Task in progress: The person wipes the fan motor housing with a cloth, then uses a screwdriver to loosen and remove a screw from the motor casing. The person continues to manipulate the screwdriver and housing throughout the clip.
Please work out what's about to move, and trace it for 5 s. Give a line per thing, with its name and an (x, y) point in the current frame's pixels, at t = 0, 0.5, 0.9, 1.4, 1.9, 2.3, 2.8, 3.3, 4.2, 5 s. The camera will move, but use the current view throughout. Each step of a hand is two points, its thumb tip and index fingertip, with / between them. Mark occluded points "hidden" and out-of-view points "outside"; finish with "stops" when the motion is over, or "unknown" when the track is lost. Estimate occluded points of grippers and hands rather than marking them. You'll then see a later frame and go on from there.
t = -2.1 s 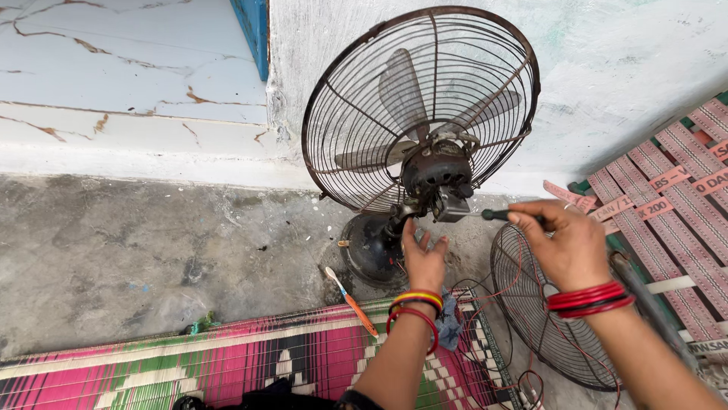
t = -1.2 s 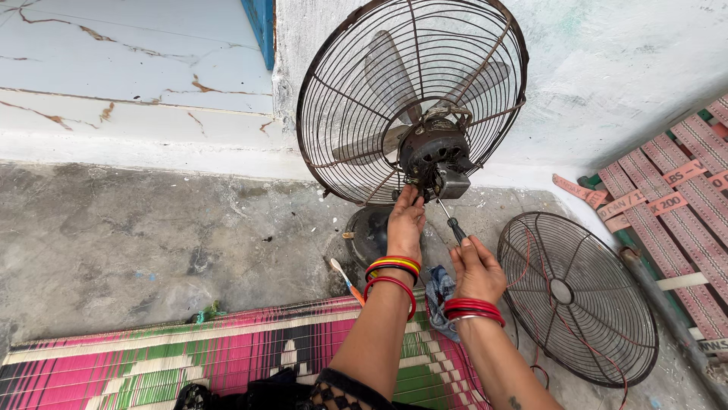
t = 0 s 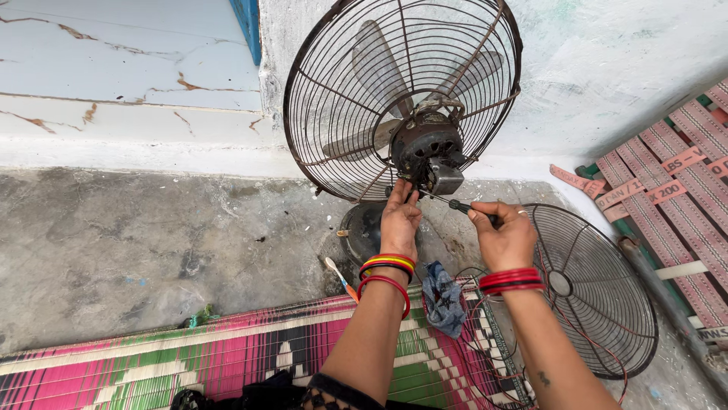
dark-handled screwdriver: (455, 205) (448, 213) (441, 206) (455, 202) (451, 204) (453, 206) (482, 227) (465, 223) (461, 200) (471, 191)
left hand: (415, 214)/(401, 181) (414, 214)/(399, 181) (415, 216)/(400, 181) (413, 216)/(398, 181) (412, 217)/(398, 181) (411, 218)/(398, 183) (461, 205)/(424, 181) (433, 196)/(436, 173) (412, 193)/(417, 172) (414, 197)/(420, 175)
right hand: (472, 213)/(478, 207) (455, 225)/(459, 221) (451, 212)/(451, 203) (467, 208)/(465, 198) (463, 210)/(459, 207) (460, 216)/(460, 206) (490, 240)/(492, 228) (472, 233)/(475, 223) (466, 208)/(467, 198) (479, 197)/(477, 189)

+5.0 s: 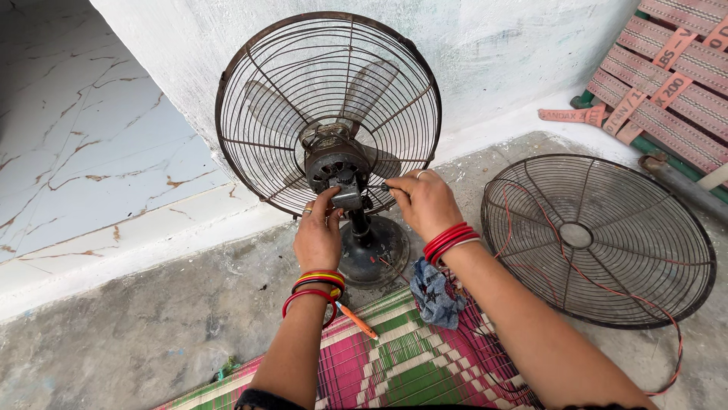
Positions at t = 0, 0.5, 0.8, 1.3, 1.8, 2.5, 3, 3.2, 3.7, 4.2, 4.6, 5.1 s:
dark-handled screwdriver: (384, 188) (393, 178) (377, 192) (390, 202) (410, 252) (399, 188) (398, 187) (398, 186) (386, 190) (379, 194) (382, 190) (367, 189)
left hand: (339, 211)/(337, 190) (339, 211)/(337, 191) (338, 211)/(334, 190) (325, 217)/(320, 193) (378, 265)/(367, 254) (359, 199)/(329, 203) (370, 193)/(331, 179) (366, 197)/(336, 178) (348, 204)/(318, 178) stops
right hand: (393, 191)/(391, 183) (404, 177)/(400, 176) (386, 192)/(382, 188) (399, 195)/(397, 192) (416, 248)/(415, 247) (403, 189)/(409, 186) (398, 186)/(405, 183) (399, 184)/(405, 182) (387, 191)/(395, 185) (375, 195)/(384, 189) (377, 189)/(386, 186) (364, 193)/(373, 182)

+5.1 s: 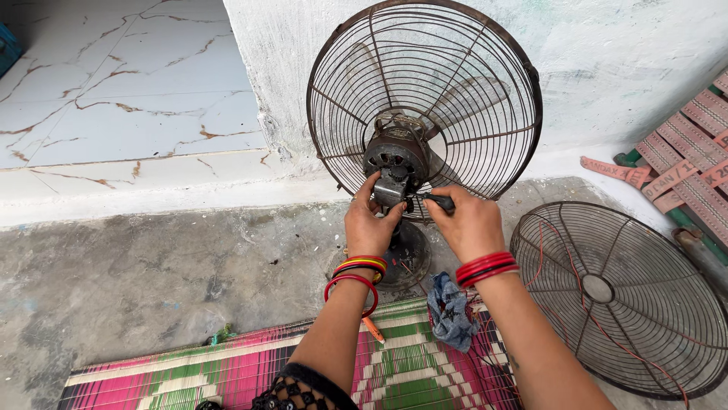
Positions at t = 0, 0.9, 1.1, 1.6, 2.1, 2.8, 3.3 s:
dark-handled screwdriver: (430, 197) (428, 197) (424, 195) (460, 194) (430, 210) (418, 209) (434, 177)
right hand: (427, 201)/(437, 192) (428, 202)/(436, 190) (423, 202)/(429, 189) (474, 192)/(474, 190) (427, 218)/(428, 207) (424, 229)/(416, 214) (429, 189)/(426, 181)

